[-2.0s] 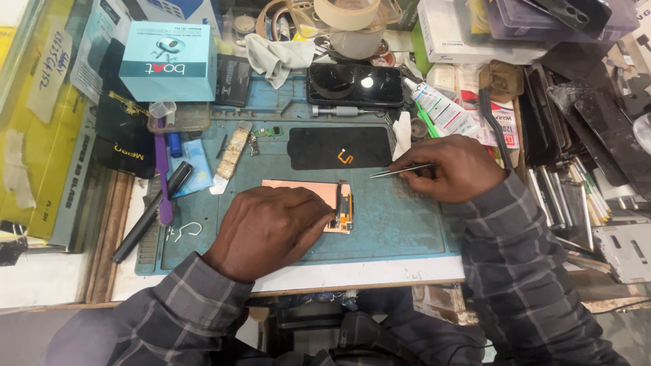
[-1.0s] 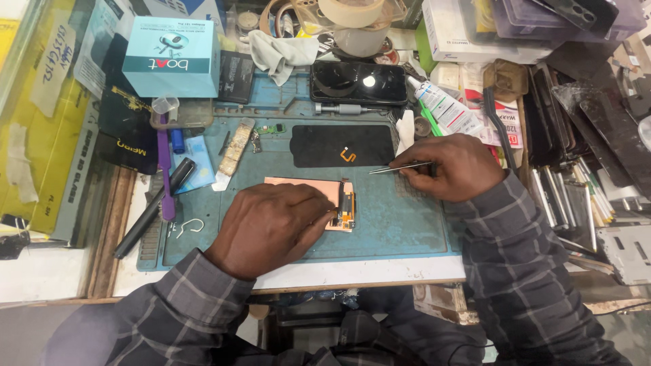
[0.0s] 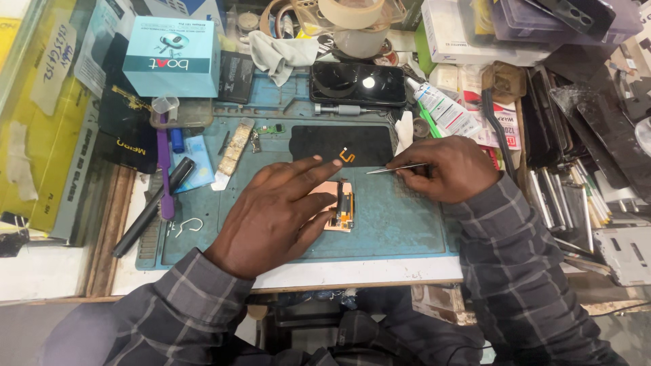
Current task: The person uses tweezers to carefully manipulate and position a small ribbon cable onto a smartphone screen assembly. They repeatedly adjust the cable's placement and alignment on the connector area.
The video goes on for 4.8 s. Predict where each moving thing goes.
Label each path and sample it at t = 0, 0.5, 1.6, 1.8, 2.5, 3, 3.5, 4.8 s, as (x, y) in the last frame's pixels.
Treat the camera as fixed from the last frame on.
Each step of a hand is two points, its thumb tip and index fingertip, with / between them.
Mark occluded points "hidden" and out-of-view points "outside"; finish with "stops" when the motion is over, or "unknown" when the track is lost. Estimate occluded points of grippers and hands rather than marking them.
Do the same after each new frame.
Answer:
metal tweezers: (398, 168) (397, 168) (398, 168) (398, 169) (397, 161) (402, 124) (416, 133) (412, 173)
left hand: (328, 218)/(327, 206) (326, 219)/(328, 208) (324, 221)/(326, 210) (324, 221)/(326, 209) (324, 222)/(327, 208) (326, 221)/(328, 206) (334, 230)/(338, 192) (334, 232)/(331, 208)
right hand: (402, 181)/(392, 167) (402, 181)/(393, 166) (401, 180)/(393, 166) (400, 180)/(392, 166) (400, 169)/(396, 154) (414, 144)/(397, 127) (414, 139)/(415, 125) (388, 182)/(391, 170)

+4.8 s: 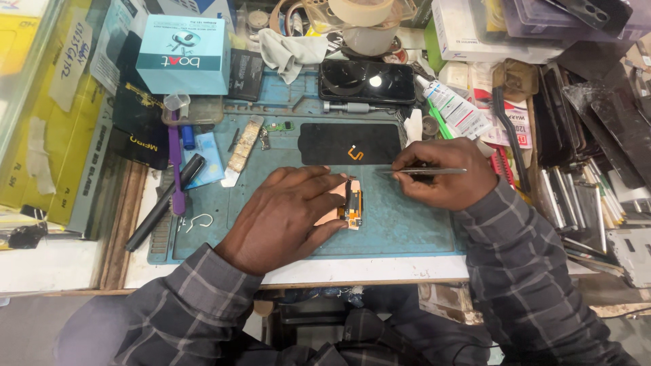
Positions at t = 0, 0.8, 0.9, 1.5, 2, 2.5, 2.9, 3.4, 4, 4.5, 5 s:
metal tweezers: (422, 171) (424, 173) (427, 173) (409, 197) (407, 201) (414, 188) (417, 188) (417, 188) (407, 179) (411, 175) (412, 158)
left hand: (343, 229)/(340, 205) (338, 227)/(338, 206) (338, 222)/(338, 200) (340, 222)/(342, 204) (336, 223)/(339, 210) (311, 200)/(312, 192) outside outside (327, 223)/(323, 185) (342, 245)/(338, 186) (340, 240)/(337, 187)
right hand: (397, 180)/(401, 168) (398, 183)/(401, 172) (398, 184)/(400, 172) (382, 213)/(381, 200) (379, 219)/(378, 206) (384, 194)/(387, 184) (386, 192)/(389, 181) (386, 190)/(389, 180) (387, 178)/(386, 161) (390, 164)/(390, 149) (389, 161)/(387, 138)

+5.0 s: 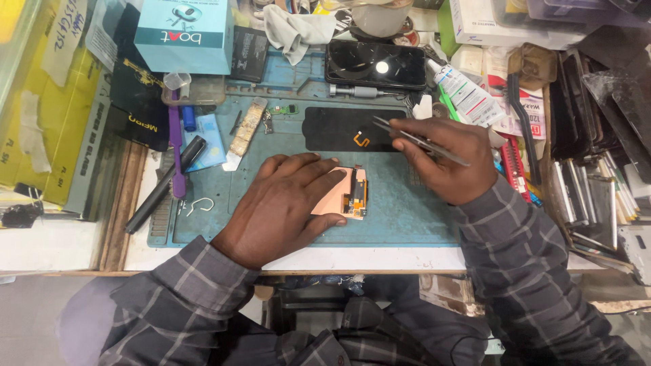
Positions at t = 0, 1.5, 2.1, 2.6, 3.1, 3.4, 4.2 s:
metal tweezers: (421, 142) (399, 149) (399, 149) (398, 150) (404, 146) (418, 144) (421, 161)
right hand: (398, 145)/(396, 121) (385, 154)/(377, 133) (384, 154)/(377, 133) (383, 154)/(377, 134) (389, 150)/(384, 127) (399, 144)/(394, 124) (397, 165)/(393, 154)

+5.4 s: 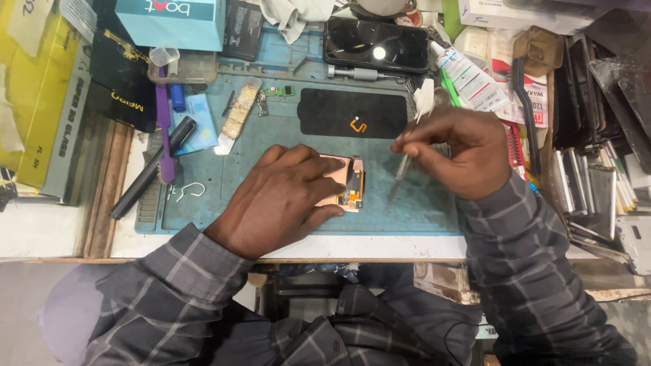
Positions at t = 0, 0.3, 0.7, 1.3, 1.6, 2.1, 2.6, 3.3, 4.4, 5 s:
metal tweezers: (407, 158) (391, 164) (394, 181) (393, 182) (395, 176) (393, 171) (395, 170) (392, 170) (384, 170) (382, 171)
right hand: (411, 144)/(409, 135) (398, 176)/(389, 154) (391, 193)/(389, 182) (389, 193)/(389, 183) (390, 186)/(391, 175) (390, 181)/(391, 170) (390, 180)/(391, 169) (387, 179)/(389, 169) (386, 178)/(382, 168) (395, 177)/(384, 168)

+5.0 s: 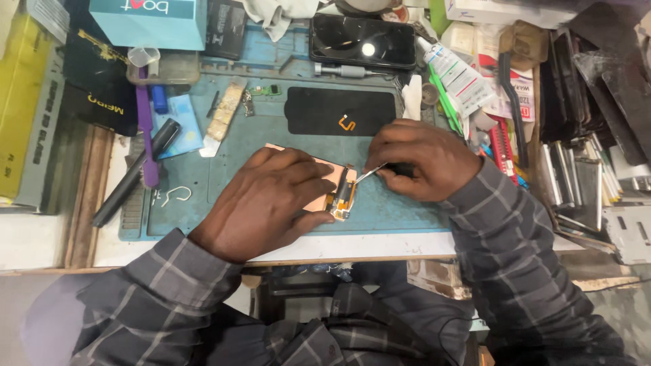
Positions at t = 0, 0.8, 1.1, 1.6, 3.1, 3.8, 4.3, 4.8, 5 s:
metal tweezers: (373, 170) (365, 180) (362, 182) (365, 184) (371, 179) (382, 185) (372, 189) (373, 193) (379, 191)
left hand: (330, 224)/(332, 191) (329, 230)/(330, 193) (329, 231)/(328, 195) (328, 230)/(328, 196) (329, 231)/(330, 196) (329, 231)/(333, 193) (324, 228)/(336, 189) (325, 227)/(324, 197) (326, 227)/(323, 202)
right hand: (386, 176)/(375, 167) (377, 181)/(362, 174) (374, 184)/(359, 175) (373, 188)/(365, 177) (364, 191)/(357, 178) (363, 188)/(356, 173) (357, 206)/(342, 170) (364, 201)/(359, 187) (368, 198)/(360, 187)

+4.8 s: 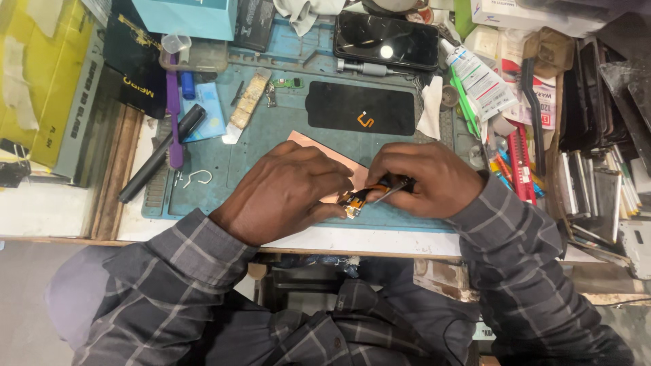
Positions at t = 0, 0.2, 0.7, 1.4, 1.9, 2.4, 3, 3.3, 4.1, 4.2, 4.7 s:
left hand: (342, 219)/(342, 191) (343, 220)/(341, 195) (340, 219)/(337, 199) (340, 219)/(340, 195) (342, 219)/(343, 187) (346, 222)/(349, 156) (342, 219)/(346, 156) (342, 221)/(346, 160) stops
right hand: (381, 197)/(378, 183) (386, 194)/(379, 183) (386, 203)/(371, 187) (376, 200)/(361, 181) (383, 197)/(359, 174) (378, 199)/(362, 177) (386, 196)/(382, 186) (383, 196)/(377, 184) (382, 195)/(371, 180) stops

